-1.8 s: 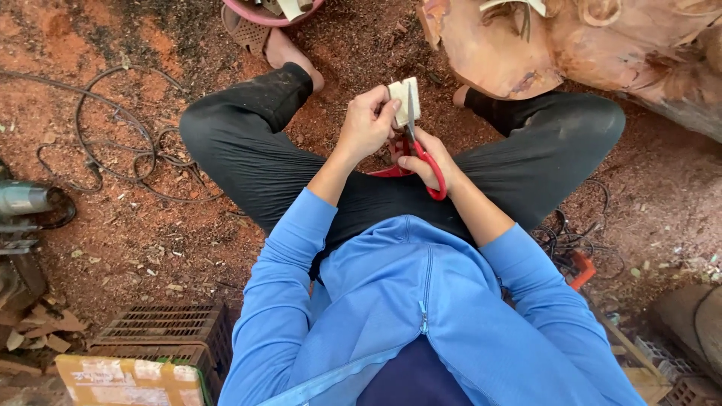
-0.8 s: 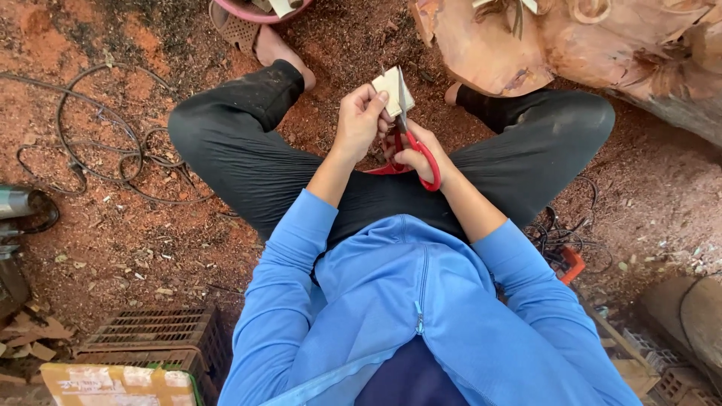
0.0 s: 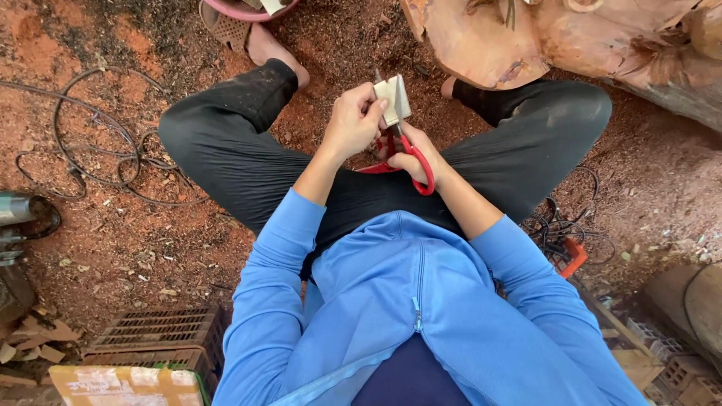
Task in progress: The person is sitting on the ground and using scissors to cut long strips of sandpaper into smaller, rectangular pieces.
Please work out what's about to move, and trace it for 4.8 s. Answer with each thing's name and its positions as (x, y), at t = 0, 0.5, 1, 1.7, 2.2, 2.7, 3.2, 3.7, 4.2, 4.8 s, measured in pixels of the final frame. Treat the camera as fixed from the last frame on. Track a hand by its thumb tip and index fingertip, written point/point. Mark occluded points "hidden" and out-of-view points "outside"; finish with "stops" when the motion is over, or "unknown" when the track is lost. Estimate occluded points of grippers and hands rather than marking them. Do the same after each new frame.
red-handled scissors: (402, 138) (393, 130) (431, 105) (481, 91) (529, 84) (523, 79) (492, 86) (463, 35) (462, 33) (456, 31)
small folded sandpaper piece: (391, 100) (378, 90) (389, 100) (402, 71) outside hidden hidden hidden hidden hidden
left hand: (381, 100)/(383, 111) (367, 91)/(371, 104) (395, 109)/(375, 90) (394, 100)/(391, 71) outside outside outside outside outside outside
right hand: (392, 164)/(377, 134) (393, 158)/(373, 121) (392, 130)/(413, 80) (441, 107)/(470, 64) (494, 96)/(518, 59) (490, 93)/(507, 57) (468, 102)/(500, 49) (455, 52)/(468, 8) (452, 61)/(466, 15) (448, 58)/(465, 13)

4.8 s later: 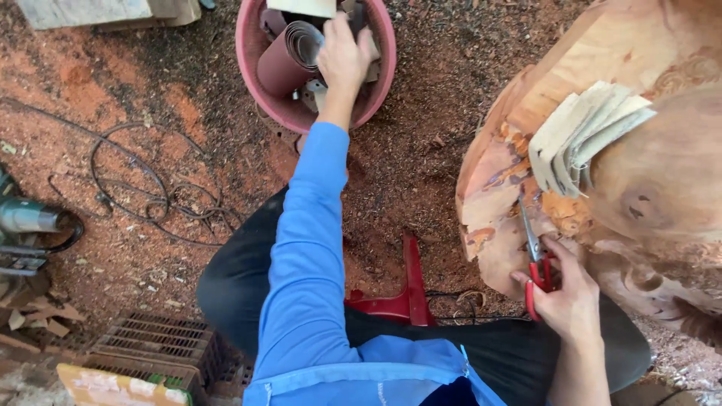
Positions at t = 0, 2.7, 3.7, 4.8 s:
red-handled scissors: (534, 255) (539, 244) (545, 268) (626, 393)
wide sandpaper strip: hidden hidden (312, 112) (544, 286)
right hand: (517, 280)/(550, 241) (521, 268)/(556, 230) (530, 274)/(559, 235) (534, 293)/(543, 289)

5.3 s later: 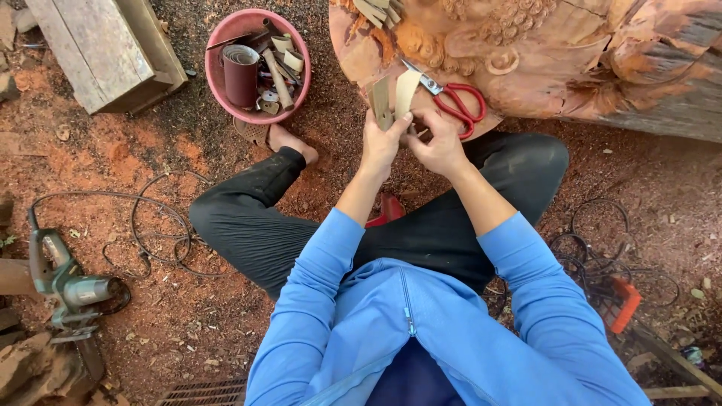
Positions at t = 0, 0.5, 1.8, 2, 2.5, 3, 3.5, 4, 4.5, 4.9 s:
wide sandpaper strip: (381, 101) (392, 97) (397, 87) (397, 87) (397, 87) (397, 87) (397, 87) (397, 84) (398, 81) (420, 83)
curved cream sandpaper strip: (406, 92) (446, 78) (357, 135) (343, 157) (344, 169) (339, 166) (313, 150) (306, 147) (323, 114) (371, 83)
narrow tan sandpaper strip: hidden (433, 67) (363, 140) (358, 156) (358, 164) (354, 161) (358, 134) (383, 75) (384, 65) (386, 57)
left hand: (408, 114)/(392, 105) (392, 104)/(391, 97) (377, 157)/(368, 140) (361, 168)/(361, 145) (360, 169)/(366, 152) (353, 164)/(364, 150) (328, 150)/(332, 136) (325, 149)/(332, 135) (347, 114)/(348, 104) (392, 85)/(389, 74)
right hand: (408, 135)/(409, 114) (442, 107)/(443, 92) (384, 175)/(376, 157) (376, 191)/(372, 167) (367, 205)/(369, 174) (373, 196)/(370, 181) (385, 161)/(388, 147) (391, 100)/(399, 79) (409, 88)/(411, 69) (447, 108)/(425, 92)

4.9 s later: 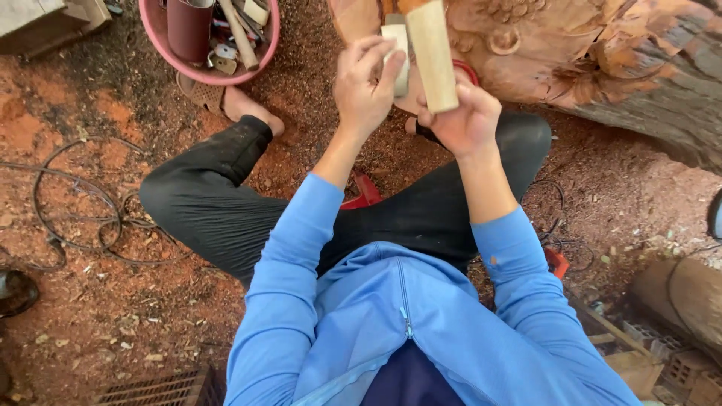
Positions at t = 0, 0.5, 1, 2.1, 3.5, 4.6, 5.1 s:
red-handled scissors: (465, 71) (465, 71) (465, 71) (465, 71) (466, 92) (391, 168) (397, 166)
wide sandpaper strip: (432, 56) (409, 102) (389, 136) (388, 151) (358, 146) (353, 141) (361, 139)
curved cream sandpaper strip: (396, 56) (409, 82) stops
left hand: (400, 56)/(394, 42) (400, 107)/(401, 86) (349, 140)/(355, 132) (374, 158)/(368, 144) (350, 149)/(353, 145) (347, 140)/(351, 132) (356, 141)/(360, 133)
right hand: (460, 87)/(435, 67) (440, 121)/(435, 114) (429, 137)/(424, 129) (397, 157)/(390, 149) (473, 114)/(478, 90) (388, 195)/(373, 153) (397, 190)/(378, 160)

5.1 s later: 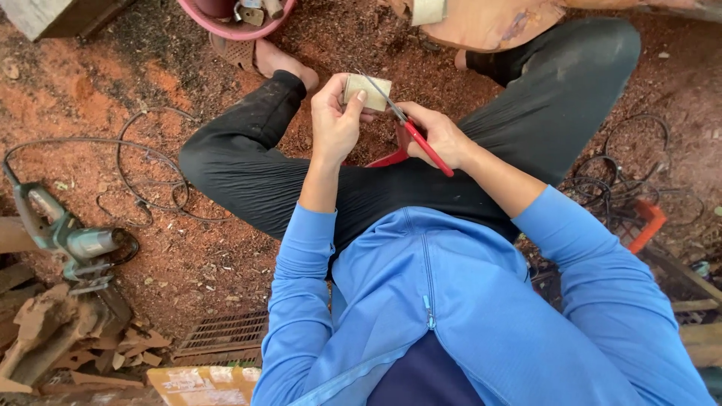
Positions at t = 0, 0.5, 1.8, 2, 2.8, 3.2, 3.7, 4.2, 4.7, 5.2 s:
red-handled scissors: (408, 125) (406, 126) (408, 129) (404, 131) (407, 128) (407, 124) (405, 131) (398, 136) (401, 141) (396, 131)
wide sandpaper strip: (368, 92) (368, 93) (370, 100) (366, 105) (373, 99) (374, 103) (378, 115) (374, 132) (372, 154) (369, 125)
left hand: (362, 94)/(366, 84) (363, 93)/(367, 81) (363, 100)/(368, 93) (357, 100)/(362, 98) (372, 87)/(375, 93) (367, 93)/(370, 98) (362, 106)/(368, 114) (364, 121)/(371, 127) (363, 139)/(370, 142) (353, 119)/(360, 126)
right hand: (413, 149)/(391, 115) (413, 148)/(389, 117) (409, 151)/(391, 104) (410, 155)/(389, 109) (409, 156)/(385, 96) (406, 155)/(386, 98) (405, 156)/(383, 103) (399, 153)/(378, 105) (409, 147)/(379, 112) (400, 149)/(378, 108)

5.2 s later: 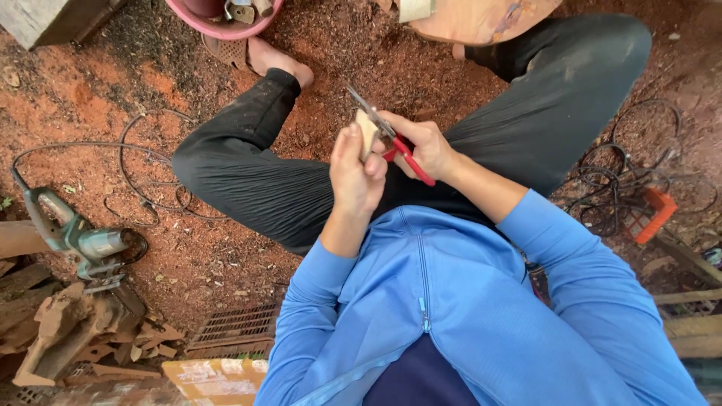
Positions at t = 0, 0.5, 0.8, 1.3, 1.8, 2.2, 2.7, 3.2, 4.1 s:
red-handled scissors: (393, 138) (418, 104) (424, 93) (391, 124) (390, 129) (389, 134) (391, 138) (390, 138) (419, 120)
wide sandpaper strip: (365, 132) (381, 129) (389, 131) (331, 75) (359, 84) (352, 91) (361, 102) (363, 104) (367, 126)
left hand: (348, 126)/(356, 133) (369, 133)/(374, 121) (377, 137)/(374, 139) (324, 89)/(325, 91) (352, 95)/(355, 94) (344, 99)/(346, 107) (354, 106)/(352, 120) (357, 110)/(355, 123) (373, 136)/(360, 142)
right hand: (397, 155)/(373, 115) (400, 131)/(397, 80) (404, 120)/(402, 73) (384, 144)/(376, 99) (396, 153)/(371, 114) (394, 149)/(372, 123) (402, 156)/(374, 134) (397, 158)/(375, 140) (391, 156)/(393, 101)

